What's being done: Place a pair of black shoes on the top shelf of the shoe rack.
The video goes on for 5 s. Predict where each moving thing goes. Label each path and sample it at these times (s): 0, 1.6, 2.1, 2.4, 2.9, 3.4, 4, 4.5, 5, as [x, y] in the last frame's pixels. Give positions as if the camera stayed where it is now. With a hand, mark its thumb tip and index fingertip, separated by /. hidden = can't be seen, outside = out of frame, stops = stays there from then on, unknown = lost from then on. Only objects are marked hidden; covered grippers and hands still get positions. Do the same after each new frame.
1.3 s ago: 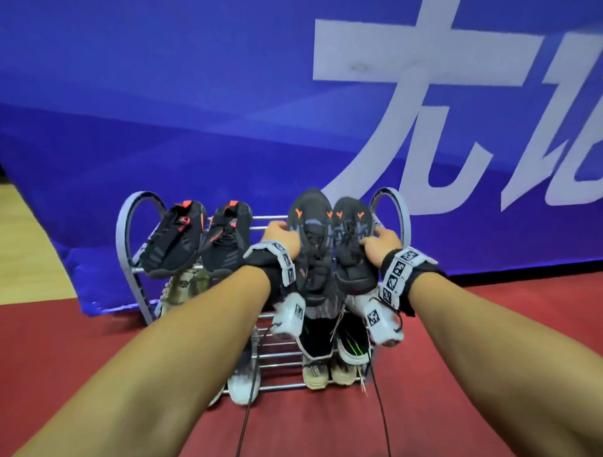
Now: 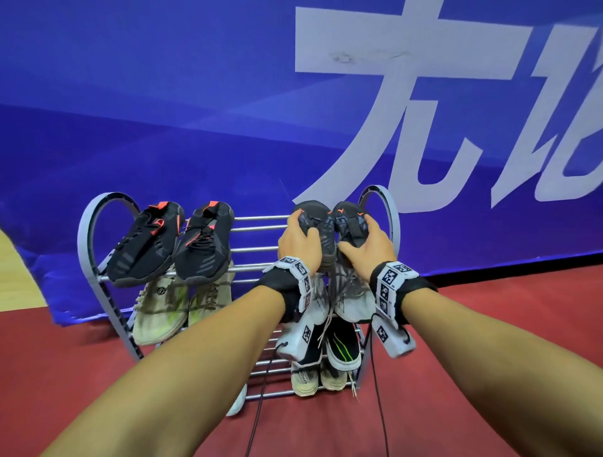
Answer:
black strap shoe with orange marks: [316, 231] [311, 238] [299, 234] stops
black sneaker with red heel tab: [204, 242] [204, 242] [196, 245] [207, 245] [203, 250] [166, 240] [188, 253] [175, 258] [132, 268]
black sneaker with red heel tab: [146, 243] [146, 243] [142, 240] [138, 241] [131, 242] [123, 243] [129, 245] [138, 237] [190, 243]
left hand: [309, 231]/[300, 212] [272, 251]/[270, 221] [148, 269]/[142, 253] [146, 270]/[147, 258] [125, 219]/[132, 220] [174, 254]/[151, 249] [138, 268]/[104, 257] [123, 278]/[108, 253] [112, 279]/[129, 249]
right hand: [337, 242]/[357, 217] [272, 231]/[269, 214] [189, 270]/[223, 253] [242, 259]/[234, 255] [290, 246]/[280, 237] [204, 244]/[229, 237] [244, 241]/[248, 231] [256, 239]/[263, 240] [267, 203]/[275, 209]

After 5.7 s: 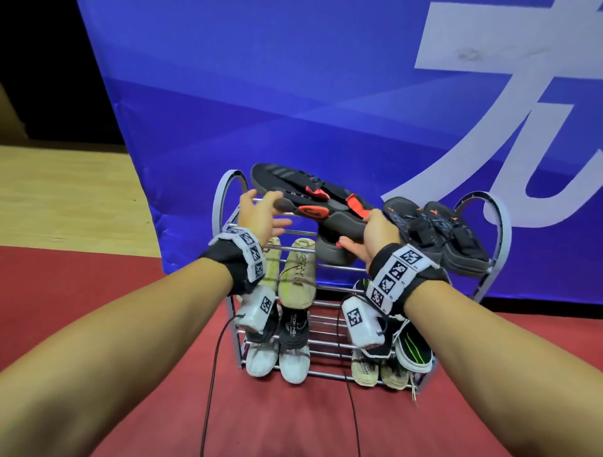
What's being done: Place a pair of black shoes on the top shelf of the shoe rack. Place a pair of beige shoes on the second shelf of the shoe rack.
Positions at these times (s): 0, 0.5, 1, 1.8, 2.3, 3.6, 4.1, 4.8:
black sneaker with red heel tab: [334, 245] [334, 245] [334, 245] [324, 224] [288, 220] [294, 225] stops
black sneaker with red heel tab: [316, 197] [287, 212] [273, 223] [264, 218] [252, 217] [250, 223] stops
beige sneaker with lime stripe: [298, 274] [298, 274] [298, 274] [298, 274] [298, 274] [286, 286] [287, 306] [273, 294]
beige sneaker with lime stripe: [269, 265] [269, 265] [269, 265] [269, 265] [269, 265] [251, 279] stops
left hand: [280, 194]/[264, 193] [282, 219]/[286, 227] [276, 229]/[252, 225] [277, 237]/[247, 226] [265, 228]/[233, 222] [265, 296]/[265, 286] [262, 283]/[261, 279] [281, 302]/[273, 294]
right hand: [354, 215]/[357, 221] [279, 232]/[302, 236] [263, 254]/[284, 247] [314, 247]/[349, 239] [276, 239]/[306, 234] [301, 302]/[305, 291] [351, 316]/[335, 303] [311, 293]/[321, 288]

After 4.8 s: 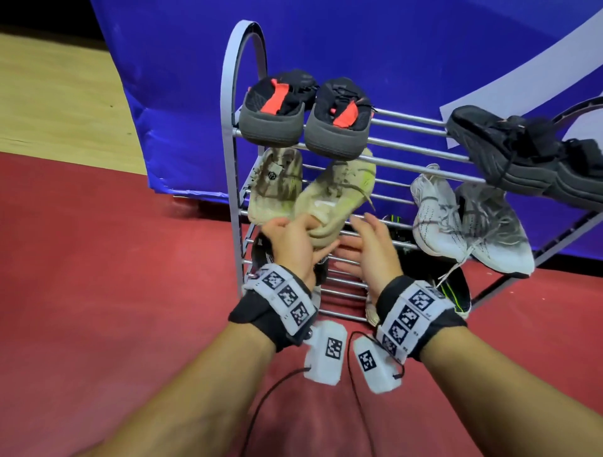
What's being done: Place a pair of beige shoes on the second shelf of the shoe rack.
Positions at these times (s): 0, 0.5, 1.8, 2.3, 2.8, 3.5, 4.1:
beige sneaker with lime stripe: [334, 198] [340, 199] [361, 206] [336, 223] [336, 223] [336, 223] [344, 202]
beige sneaker with lime stripe: [275, 185] [275, 185] [275, 186] [337, 226] [345, 192] [277, 197] [279, 185]
left hand: [314, 225]/[299, 216] [337, 225]/[317, 212] [263, 227]/[257, 210] [272, 233]/[274, 231] [311, 220]/[305, 204] [285, 212]/[262, 200] [283, 215]/[258, 197]
right hand: [353, 217]/[361, 214] [341, 215]/[337, 208] [366, 222]/[381, 221] [425, 202]/[408, 203] [375, 213]/[380, 204] [301, 230]/[317, 208] [344, 229]/[361, 220]

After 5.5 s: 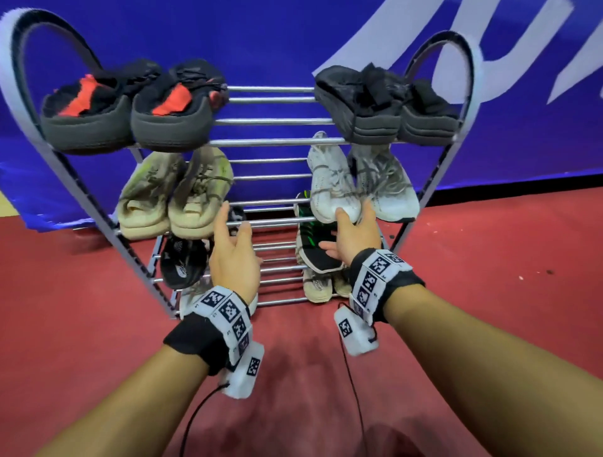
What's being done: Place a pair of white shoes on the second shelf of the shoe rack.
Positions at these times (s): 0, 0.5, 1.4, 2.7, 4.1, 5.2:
white sneaker with green label: [333, 181] [329, 214] [313, 209] [273, 189] [273, 189] [334, 177]
white sneaker with green label: [386, 184] [386, 184] [388, 183] [370, 227] [357, 191] [382, 177]
left hand: [243, 223]/[228, 199] [274, 204]/[259, 192] [257, 228]/[261, 207] [290, 225]/[264, 235] [322, 215]/[316, 222] [359, 193]/[323, 189]
right hand: [336, 207]/[362, 196] [387, 223]/[376, 212] [410, 211]/[413, 200] [438, 251]/[432, 238] [374, 215]/[376, 199] [375, 196]/[403, 189]

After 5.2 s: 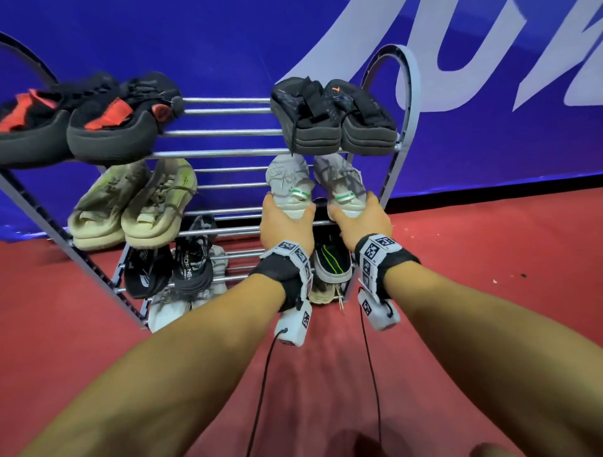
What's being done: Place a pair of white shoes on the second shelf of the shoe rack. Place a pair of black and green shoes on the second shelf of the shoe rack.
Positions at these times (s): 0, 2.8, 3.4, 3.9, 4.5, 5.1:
black sneaker with green stripes: hidden [263, 291] [331, 259] [341, 260] [327, 255] [325, 251]
black sneaker with green stripes: [332, 256] [332, 256] [332, 256] [317, 257] [287, 259] [286, 253]
left hand: [313, 201]/[281, 197] [201, 291]/[216, 275] [310, 275]/[300, 258] [334, 271]/[314, 257] [287, 269]/[279, 251] [280, 268]/[273, 250]
right hand: [330, 204]/[362, 196] [316, 267]/[309, 274] [355, 275]/[349, 266] [347, 274]/[360, 267] [337, 272]/[344, 262] [329, 265]/[342, 260]

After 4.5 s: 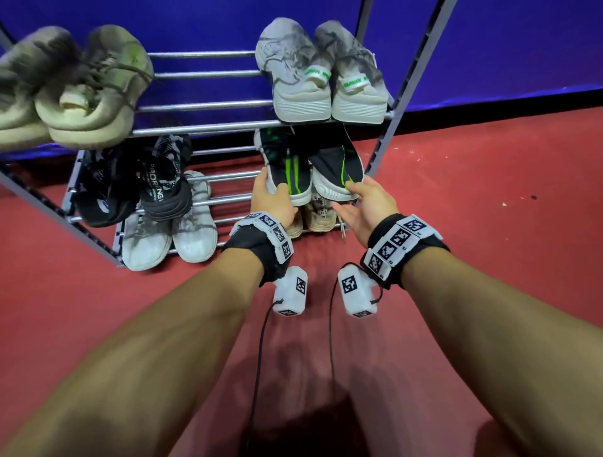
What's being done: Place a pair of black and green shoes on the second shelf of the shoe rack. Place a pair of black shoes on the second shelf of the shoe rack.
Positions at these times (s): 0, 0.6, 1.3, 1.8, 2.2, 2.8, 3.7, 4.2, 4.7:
black sneaker with green stripes: [285, 167] [283, 162] [285, 161] [270, 160] stops
black sneaker with white pattern: [106, 185] [106, 185] [106, 185] [106, 185] [106, 185] [104, 184] [175, 186] [225, 161] [225, 169]
black sneaker with white pattern: [166, 177] [166, 177] [166, 177] [166, 177] [166, 177] [147, 181] [43, 190] [43, 190] [78, 196]
left hand: [283, 186]/[272, 166] [275, 187]/[264, 166] [294, 184]/[268, 172] [246, 184]/[241, 171] [119, 198]/[128, 197] [106, 218]/[88, 203] [84, 212]/[98, 204] [138, 180]/[126, 176] [169, 194]/[152, 190]
right hand: [345, 187]/[353, 175] [335, 181]/[348, 176] [338, 185]/[360, 180] [245, 201]/[242, 208] [160, 193]/[192, 186] [170, 201]/[184, 189] [234, 148]/[227, 166] [255, 168]/[250, 168] [222, 180]/[226, 181]

